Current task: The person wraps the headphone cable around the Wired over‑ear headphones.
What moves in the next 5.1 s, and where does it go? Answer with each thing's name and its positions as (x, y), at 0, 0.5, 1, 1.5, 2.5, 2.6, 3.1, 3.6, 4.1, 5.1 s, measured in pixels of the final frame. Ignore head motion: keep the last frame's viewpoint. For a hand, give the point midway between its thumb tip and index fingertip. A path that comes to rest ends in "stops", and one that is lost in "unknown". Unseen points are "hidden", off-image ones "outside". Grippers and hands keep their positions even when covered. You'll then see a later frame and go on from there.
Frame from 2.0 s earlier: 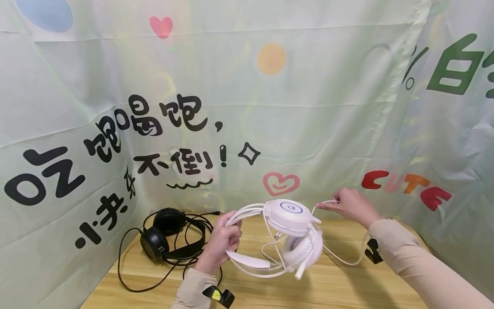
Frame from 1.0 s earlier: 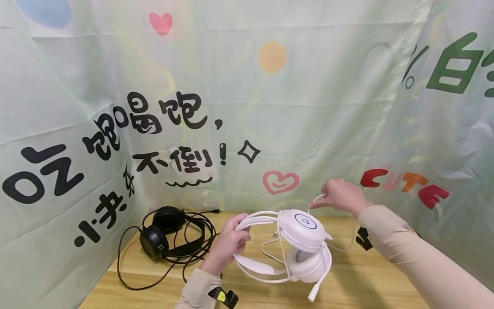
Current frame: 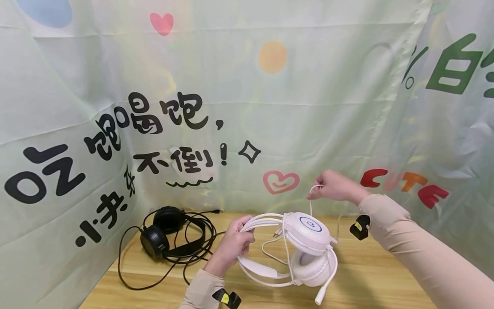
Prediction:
white wired over-ear headphones: (292, 250) (291, 249) (290, 248) (290, 250) (286, 252) (285, 251) (276, 243) (274, 240) (270, 235) (262, 226)
left hand: (261, 238) (260, 237) (260, 236) (262, 237) (262, 236) (261, 236) (253, 230) (249, 228) (247, 224) (238, 220)
right hand: (319, 198) (317, 194) (309, 194) (307, 193) (297, 195) (296, 196) (294, 198) stops

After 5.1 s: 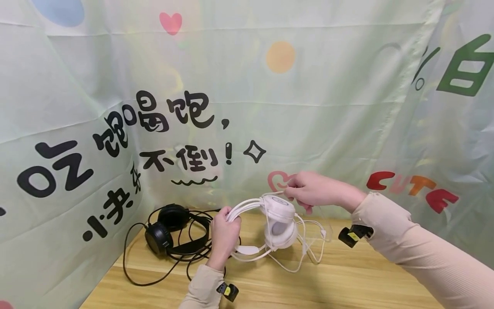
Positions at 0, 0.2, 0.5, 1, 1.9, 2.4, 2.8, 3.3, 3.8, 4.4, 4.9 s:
white wired over-ear headphones: (266, 226) (264, 222) (261, 218) (259, 218) (258, 217) (253, 210) (255, 209) (258, 208) (262, 208) stops
left hand: (242, 219) (239, 217) (236, 216) (235, 215) (234, 215) (228, 212) (228, 212) (229, 213) (233, 213) stops
right hand: (295, 199) (291, 200) (285, 206) (276, 220) (268, 231) (273, 243) (276, 246) (281, 249) (287, 252) (293, 252) (296, 253)

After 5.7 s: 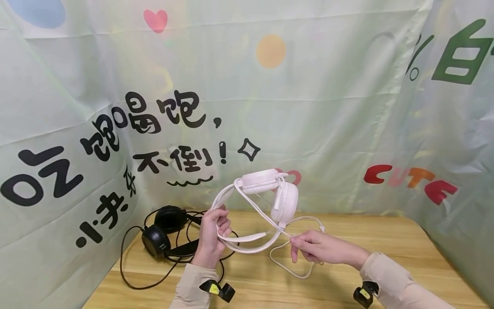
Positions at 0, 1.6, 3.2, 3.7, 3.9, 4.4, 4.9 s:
white wired over-ear headphones: (258, 207) (271, 221) (280, 234) (286, 248) (287, 256) (289, 261) (291, 259)
left hand: (228, 214) (238, 218) (244, 225) (248, 232) (250, 236) (252, 241) (259, 241)
right hand: (298, 254) (319, 260) unknown

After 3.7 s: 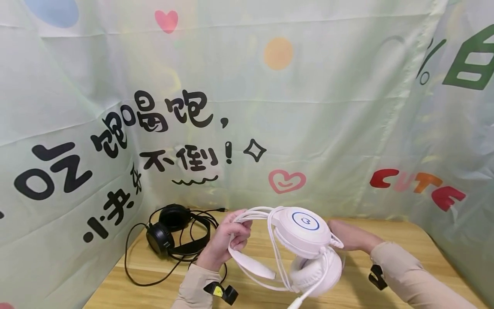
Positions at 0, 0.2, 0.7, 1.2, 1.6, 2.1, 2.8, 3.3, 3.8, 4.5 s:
white wired over-ear headphones: (290, 250) (292, 257) (293, 263) (295, 260) (294, 254) (292, 246) (292, 245) (285, 244) (277, 238) (277, 226)
left hand: (253, 232) (255, 236) (257, 242) (264, 241) (267, 238) (263, 235) (263, 235) (261, 232) (256, 228) (253, 220)

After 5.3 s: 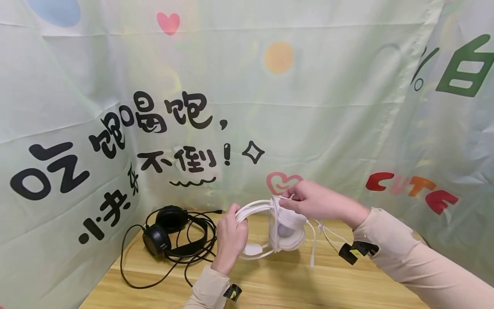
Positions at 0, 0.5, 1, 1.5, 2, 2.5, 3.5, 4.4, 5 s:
white wired over-ear headphones: (274, 226) (273, 225) (270, 225) (267, 221) (267, 218) (266, 215) (268, 209) (264, 206) (263, 204)
left hand: (248, 219) (248, 217) (246, 217) (247, 214) (246, 212) (243, 211) (242, 208) (239, 205) (238, 204)
right hand: (286, 208) (286, 209) (282, 216) (277, 223) (277, 232) (274, 235) (279, 242) (280, 246) (282, 248)

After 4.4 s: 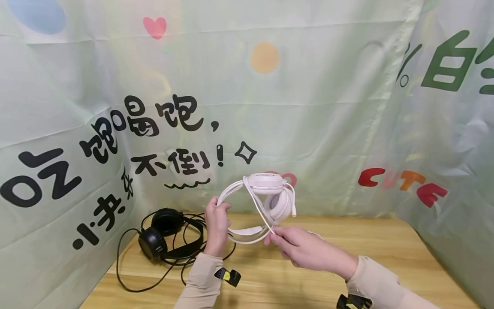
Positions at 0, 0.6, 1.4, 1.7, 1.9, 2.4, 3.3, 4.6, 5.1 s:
right hand: (272, 244) (275, 246) (276, 252) (277, 253) (278, 254) (279, 255) (284, 256) (290, 257) (293, 256)

